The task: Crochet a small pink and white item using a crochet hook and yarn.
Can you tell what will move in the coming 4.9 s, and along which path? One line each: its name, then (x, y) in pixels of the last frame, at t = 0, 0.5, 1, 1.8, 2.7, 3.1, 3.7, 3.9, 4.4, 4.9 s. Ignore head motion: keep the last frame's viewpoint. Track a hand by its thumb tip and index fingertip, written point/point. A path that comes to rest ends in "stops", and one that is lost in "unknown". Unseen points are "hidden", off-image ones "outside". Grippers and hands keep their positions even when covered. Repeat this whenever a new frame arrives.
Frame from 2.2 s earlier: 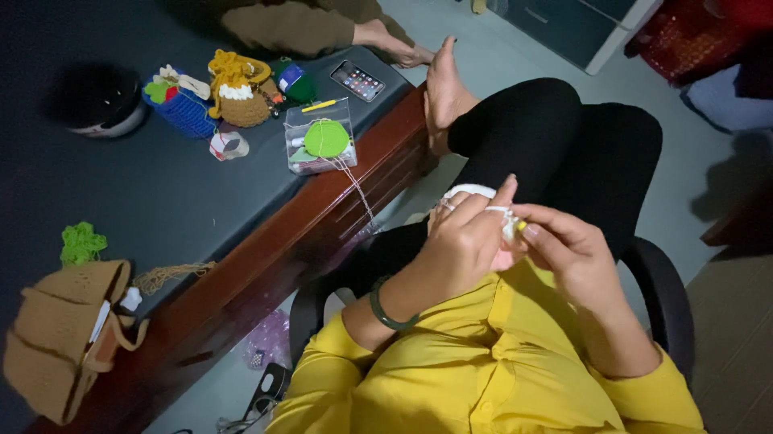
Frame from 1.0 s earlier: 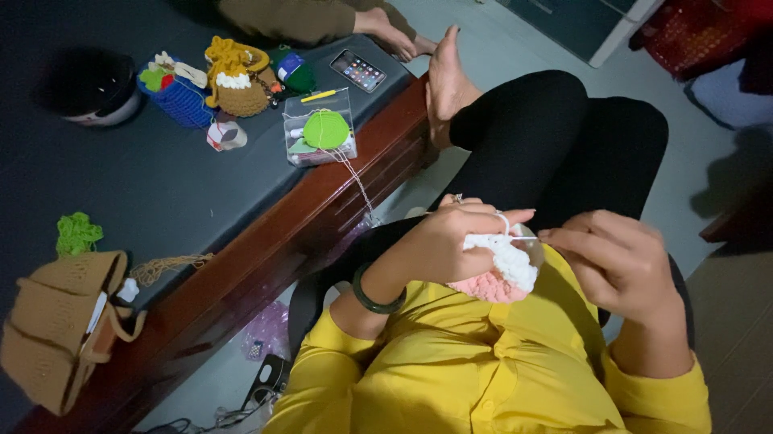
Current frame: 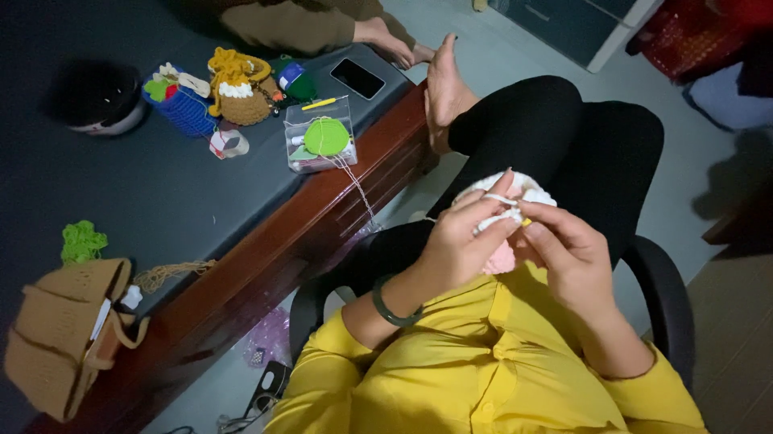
pink and white crochet piece: (505, 219) (497, 256) (496, 273) (494, 245) (482, 192) (502, 228) (500, 258) (492, 215) (487, 264) (483, 273)
yellow-handled crochet hook: (525, 222) (527, 218) (526, 218) (524, 218) hidden hidden hidden hidden (526, 237) (543, 238)
left hand: (516, 222)/(515, 174) (499, 233)/(514, 221) (500, 243)/(488, 249) (483, 209)/(467, 229) (525, 239)/(522, 216) (520, 252)/(513, 176) (490, 245)/(482, 244) (492, 229)/(520, 189) (481, 247)/(496, 246) (471, 251)/(460, 248)
right hand: (530, 229)/(522, 208) (555, 231)/(533, 220) (547, 245)/(515, 229) (560, 230)/(532, 219) (528, 229)/(518, 226) (540, 234)/(518, 227) (559, 250)/(517, 225) (545, 237)/(511, 222) (537, 238)/(512, 233) (544, 238)/(501, 240)

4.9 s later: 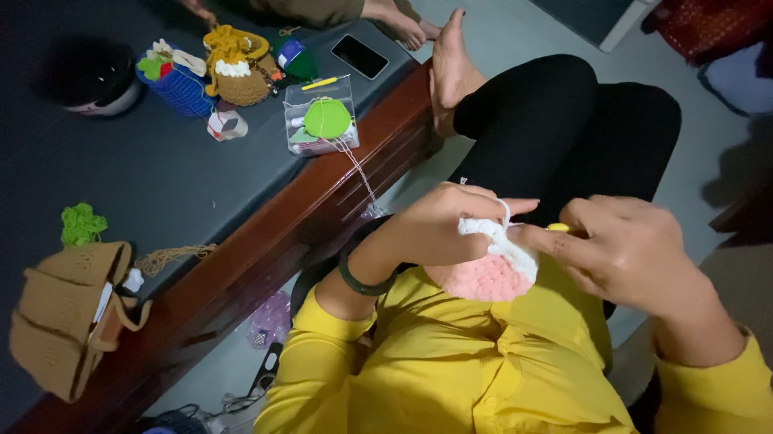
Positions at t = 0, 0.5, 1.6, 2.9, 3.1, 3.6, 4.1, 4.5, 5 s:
pink and white crochet piece: (489, 264) (490, 186) (505, 260) (497, 259) (499, 263) (501, 258) (503, 264) (503, 266) (501, 271)
yellow-handled crochet hook: (553, 228) hidden hidden (541, 217) (542, 227) (541, 223) (542, 226) (542, 226) (543, 234)
left hand: (477, 241)/(466, 238) (520, 205)/(531, 167) (518, 240)/(482, 239) (498, 231)/(495, 230) (491, 231)/(546, 209) (499, 234)/(481, 227) (498, 242)/(475, 229) (495, 242)/(477, 231) (490, 246)/(476, 236)
right hand: (554, 228)/(508, 230) (539, 208)/(528, 194) (557, 224)/(527, 203) (574, 218)/(548, 221) (577, 230)/(553, 230) (555, 230)/(543, 222) (563, 232)/(550, 227) (567, 230)/(549, 227) (572, 235)/(556, 234)

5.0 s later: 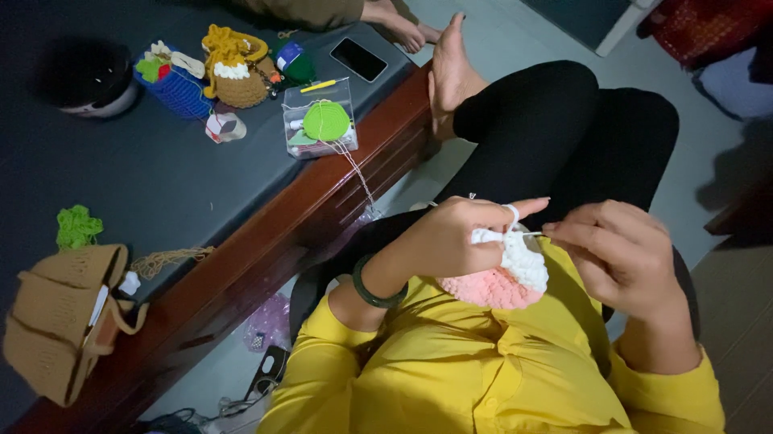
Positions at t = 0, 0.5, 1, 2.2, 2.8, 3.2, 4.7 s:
pink and white crochet piece: (499, 271) (499, 271) (496, 273) (506, 254) (500, 253) (490, 262) (504, 228)
yellow-handled crochet hook: (540, 234) (537, 228) (539, 232) (530, 223) (533, 213) (530, 226) (541, 200)
left hand: (488, 247)/(475, 236) (488, 244)/(475, 237) (489, 244)/(480, 237) (513, 219)/(513, 228) (501, 228)/(478, 227) (483, 237)/(467, 229) (490, 212)/(502, 207)
right hand: (568, 236)/(553, 234) (556, 233)/(546, 230) (568, 232)/(549, 229) (537, 228)/(520, 210) (566, 217)/(541, 216) (565, 229)/(539, 227) (563, 220)/(548, 197)

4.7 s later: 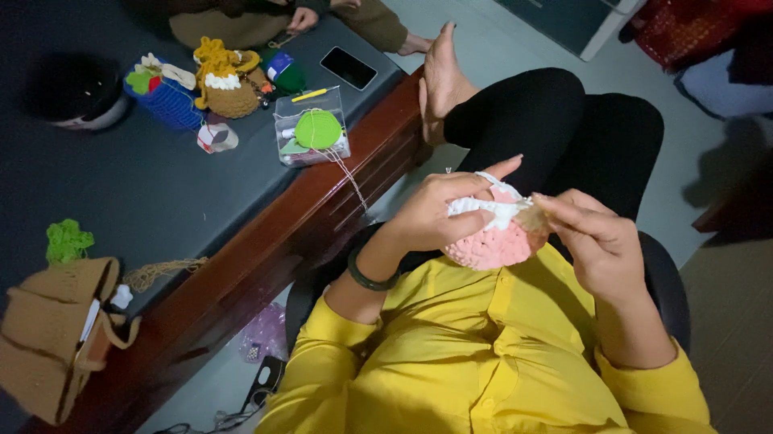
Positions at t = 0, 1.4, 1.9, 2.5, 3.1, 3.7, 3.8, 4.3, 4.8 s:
pink and white crochet piece: (495, 229) (499, 219) (499, 225) (498, 225) (496, 225) (493, 238) (491, 235) (487, 224) (495, 179)
yellow-handled crochet hook: (530, 201) (525, 211) (515, 217) (511, 221) (541, 212) (529, 208) (531, 212) (543, 233) (528, 213)
left hand: (481, 215)/(493, 209) (485, 211)/(490, 203) (486, 207)/(489, 197) (487, 205)/(490, 196) (488, 213)/(502, 201) (496, 222)/(495, 212) (492, 226)/(488, 225) (483, 228)/(483, 227) (527, 221)/(512, 205)
right hand: (552, 221)/(537, 198) (529, 216)/(514, 190) (521, 226)/(498, 204) (519, 226)/(497, 207) (547, 219)/(535, 198) (561, 221)/(534, 205) (558, 227)/(528, 214) (568, 232)/(516, 224) (534, 221)/(535, 198)

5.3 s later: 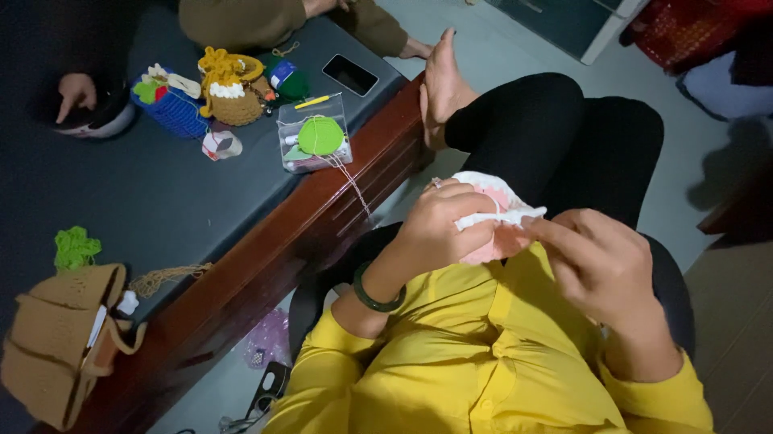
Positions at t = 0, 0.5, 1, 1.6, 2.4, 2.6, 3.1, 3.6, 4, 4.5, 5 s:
pink and white crochet piece: (498, 218) (499, 196) (491, 231) (484, 253) (499, 226) (490, 215) (499, 257) (491, 207) (489, 247) (496, 259) (495, 246)
yellow-handled crochet hook: (530, 223) (530, 230) (528, 232) (546, 250) (546, 230) (546, 225) (536, 222) (528, 219) (524, 216) stops
left hand: (496, 220)/(501, 216) (508, 211)/(513, 198) (502, 235)/(506, 226) (493, 255)/(492, 255) (510, 225)/(505, 211) (494, 225)/(479, 230) (487, 242)/(473, 241) (519, 215)/(526, 176) (488, 228)/(486, 224) (481, 229)/(472, 234) (503, 224)/(494, 218)
right hand: (554, 236)/(531, 232) (532, 228)/(512, 210) (534, 240)/(518, 222) (555, 254)/(507, 253) (534, 231)/(517, 218) (548, 223)/(510, 212) (552, 240)/(515, 224) (531, 222)/(524, 204) (538, 220)/(526, 218) (539, 237)/(507, 221) (535, 227)/(521, 219)

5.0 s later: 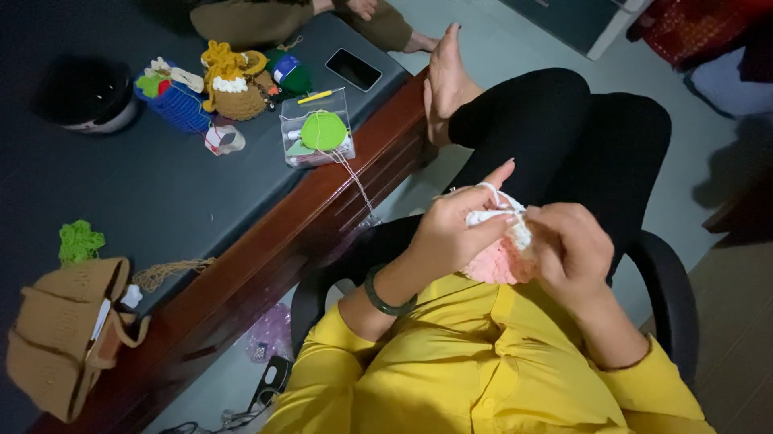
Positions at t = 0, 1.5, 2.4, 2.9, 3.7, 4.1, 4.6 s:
pink and white crochet piece: (499, 244) (491, 252) (489, 254) (492, 255) (502, 259) (503, 262) (500, 266)
yellow-handled crochet hook: (523, 213) (527, 222) (525, 224) (533, 230) (525, 236) (520, 213) (537, 226)
left hand: (507, 222)/(498, 216) (483, 230)/(478, 230) (480, 230)/(470, 232) (486, 237)/(474, 235) (496, 224)/(518, 220) (507, 232)/(518, 216) (506, 242)/(509, 239)
right hand: (540, 225)/(526, 217) (555, 227)/(534, 227) (548, 227)/(533, 223) (553, 233)/(540, 231) (531, 242)/(510, 210) (539, 227)/(526, 206) (570, 231)/(545, 221)

